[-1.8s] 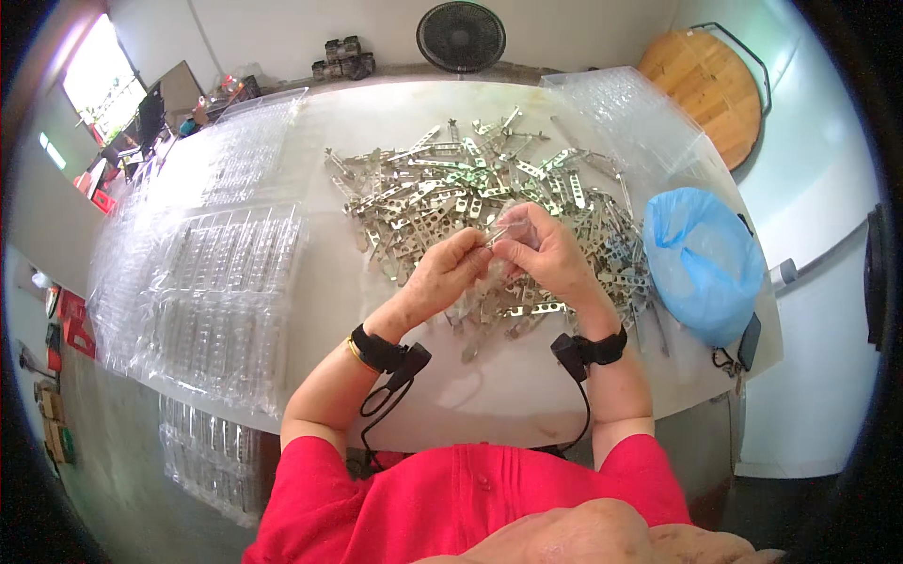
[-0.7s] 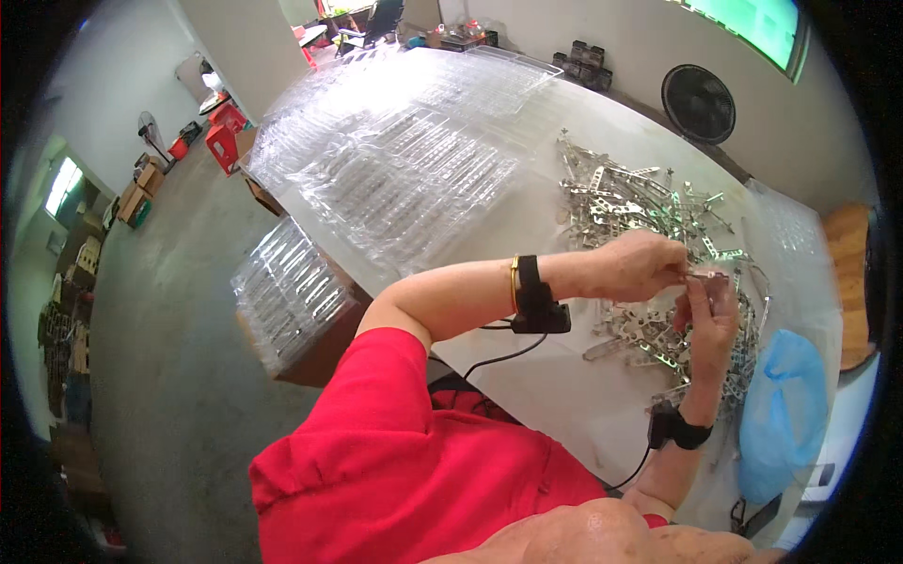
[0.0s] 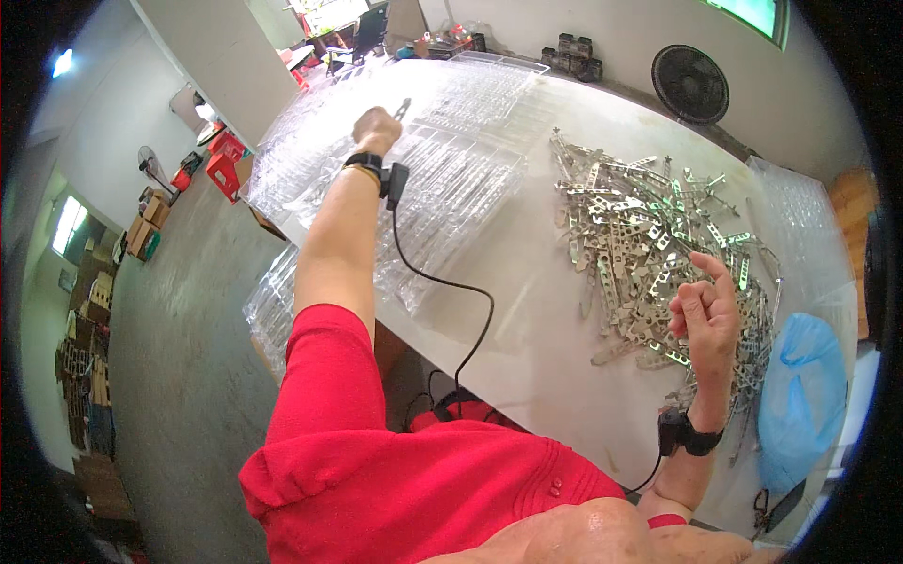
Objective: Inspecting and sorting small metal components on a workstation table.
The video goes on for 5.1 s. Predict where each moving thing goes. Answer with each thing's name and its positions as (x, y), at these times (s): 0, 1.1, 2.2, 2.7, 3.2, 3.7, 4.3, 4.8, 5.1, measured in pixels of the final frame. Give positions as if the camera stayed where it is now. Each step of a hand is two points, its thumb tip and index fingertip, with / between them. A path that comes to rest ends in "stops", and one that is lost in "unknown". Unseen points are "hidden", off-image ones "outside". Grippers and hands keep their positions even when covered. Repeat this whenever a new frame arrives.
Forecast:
left hand: (392, 124)/(386, 122) (388, 143)/(385, 142) (641, 118)/(635, 110) unknown
right hand: (686, 284)/(693, 258) (666, 291)/(671, 268) (744, 315)/(751, 287) (761, 317)/(767, 292) (739, 317)/(745, 293) (741, 308)/(746, 284) (738, 303)/(742, 280) (740, 304)/(745, 281) (727, 303)/(726, 287)

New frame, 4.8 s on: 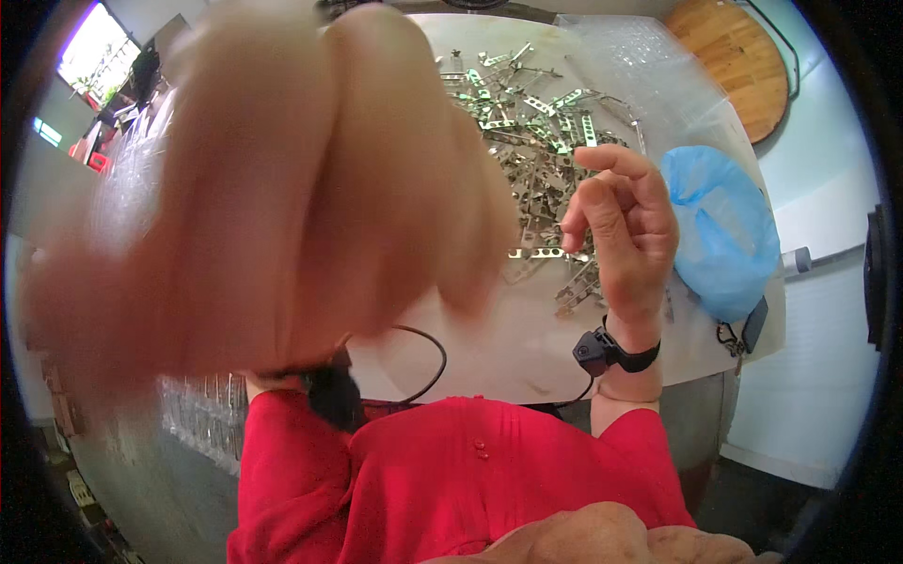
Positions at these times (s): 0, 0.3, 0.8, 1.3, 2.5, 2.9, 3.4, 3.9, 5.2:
perforated metal bracket: hidden hidden hidden hidden (450, 198) (442, 186) (440, 189) (441, 188) (397, 160)
left hand: (139, 309)/(250, 334) (372, 94)/(377, 106) (353, 137)/(356, 146) (353, 141)/(358, 149) (443, 200)/(449, 202) (439, 194)/(446, 195) (438, 196)/(445, 191) (437, 196)/(444, 194) (394, 153)/(399, 151)
right hand: (589, 186)/(583, 154) (568, 193)/(558, 172) (456, 229)/(457, 223) (437, 229)/(445, 219) (454, 203)/(458, 200) (452, 220)/(453, 190) (445, 234)/(451, 192) (448, 236)/(453, 194) (457, 199)/(459, 186)

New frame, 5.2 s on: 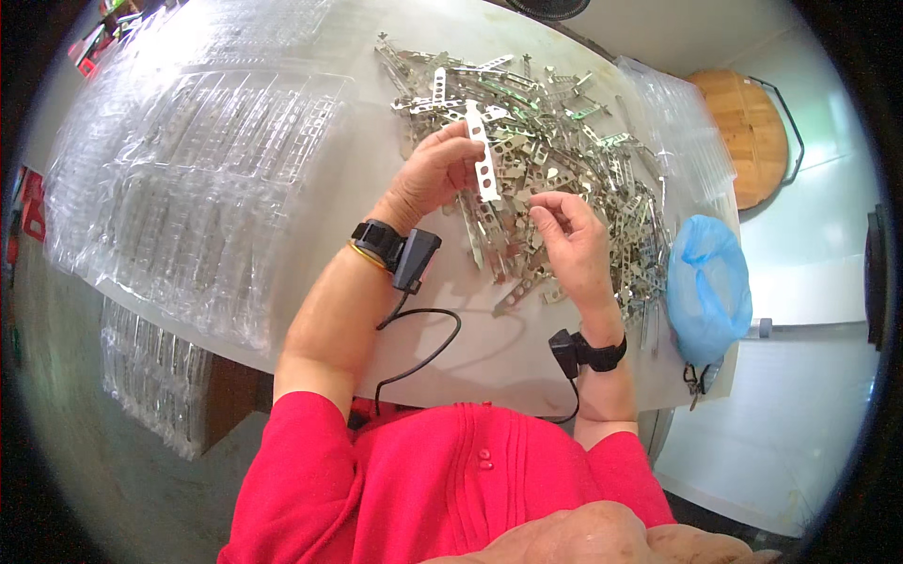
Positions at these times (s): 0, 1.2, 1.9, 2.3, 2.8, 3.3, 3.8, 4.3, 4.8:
perforated metal bracket: (481, 151) (455, 136) (487, 157) (505, 189) (508, 183) (510, 185) (511, 186) (519, 193) (518, 194)
perforated metal bracket: hidden (493, 178) (536, 193) (538, 199) (541, 188) (543, 189) (545, 193) (547, 203) (543, 205)
left hand: (481, 143)/(486, 142) (456, 120)/(459, 125) (503, 163)/(510, 162) (523, 204)/(516, 206) (527, 190)/(520, 199) (527, 194)/(520, 203) (527, 192)/(522, 204) (532, 200)/(525, 211) (534, 200)/(528, 210)
right hand: (536, 212)/(538, 200) (503, 192)/(511, 181) (586, 166)/(580, 161) (580, 169)/(574, 160) (552, 182)/(547, 176) (547, 188)/(540, 176) (552, 193)/(546, 180) (548, 188)/(554, 201) (543, 196)/(548, 209)

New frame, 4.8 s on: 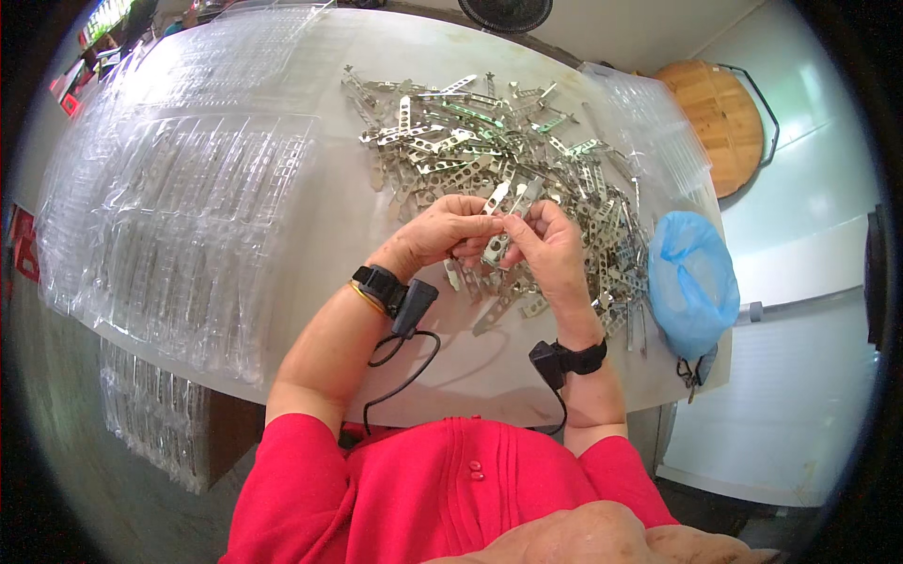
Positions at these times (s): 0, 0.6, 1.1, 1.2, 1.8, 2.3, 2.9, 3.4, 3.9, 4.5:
perforated metal bracket: (485, 214) (491, 216) (491, 209) (492, 209) (496, 224) (495, 225) (495, 225) (495, 230) (496, 229) (497, 238)
left hand: (501, 219)/(497, 229) (504, 215)/(503, 224) (491, 205)/(498, 207) (490, 204)/(499, 208) (492, 212)/(499, 215) (494, 214)/(497, 214) (495, 218)/(500, 211) (496, 223)/(503, 211) (497, 221)/(501, 212) (496, 221)/(504, 222)
right hand: (509, 214)/(516, 225) (519, 223)/(520, 234) (519, 227)/(522, 233) (520, 228)/(522, 233) (511, 230)/(514, 235) stops

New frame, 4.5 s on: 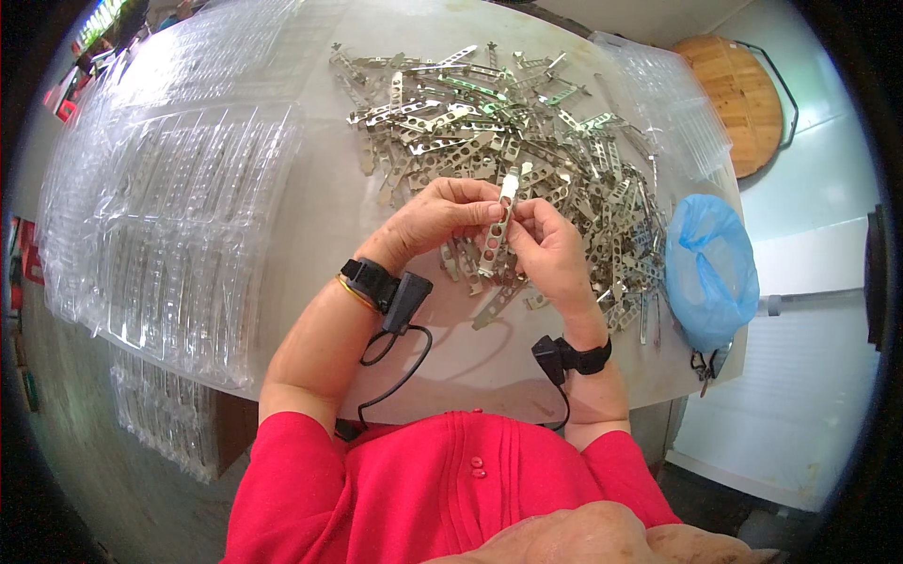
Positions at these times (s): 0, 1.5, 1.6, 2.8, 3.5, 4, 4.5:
perforated metal bracket: (498, 224) (491, 207) stops
left hand: (496, 205)/(506, 206) (488, 192)/(492, 175) (488, 192)/(492, 175) (489, 196)/(494, 180) (487, 196)/(493, 181) (486, 192)/(495, 186) (486, 190)/(495, 189)

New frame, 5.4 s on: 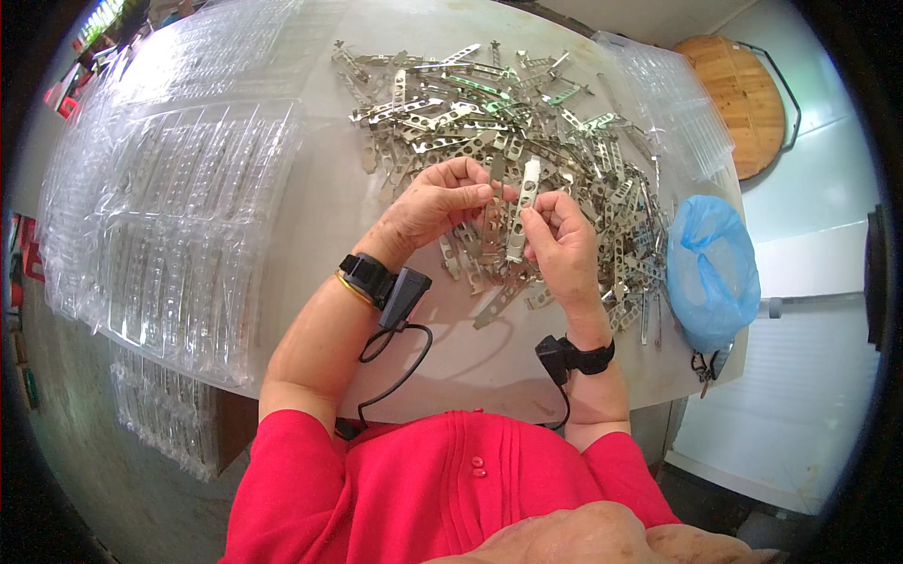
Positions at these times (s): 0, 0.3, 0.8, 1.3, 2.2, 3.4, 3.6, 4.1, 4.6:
perforated metal bracket: (494, 200) (492, 202) (490, 199) (493, 200) (493, 202) (494, 239) (498, 237) (539, 201) (533, 197)
perforated metal bracket: (523, 210) (524, 211) (558, 222) (577, 220) (505, 217) (506, 241) (509, 238) (546, 197) (538, 193)
left hand: (486, 188)/(484, 183) (489, 190)/(482, 182) (489, 184)/(481, 178) (491, 182)/(492, 182) (496, 185)/(488, 188) (509, 219)/(505, 216) (510, 219)/(511, 214) (511, 235)/(524, 199) (508, 220)/(519, 205)
right hand: (527, 211)/(529, 214) (527, 207)/(529, 213) (562, 207)/(554, 212) (579, 216)/(576, 218) (509, 212)/(512, 214) (524, 205)/(524, 204) (533, 202)/(530, 202) (588, 185)/(580, 185) (580, 187)/(575, 186)

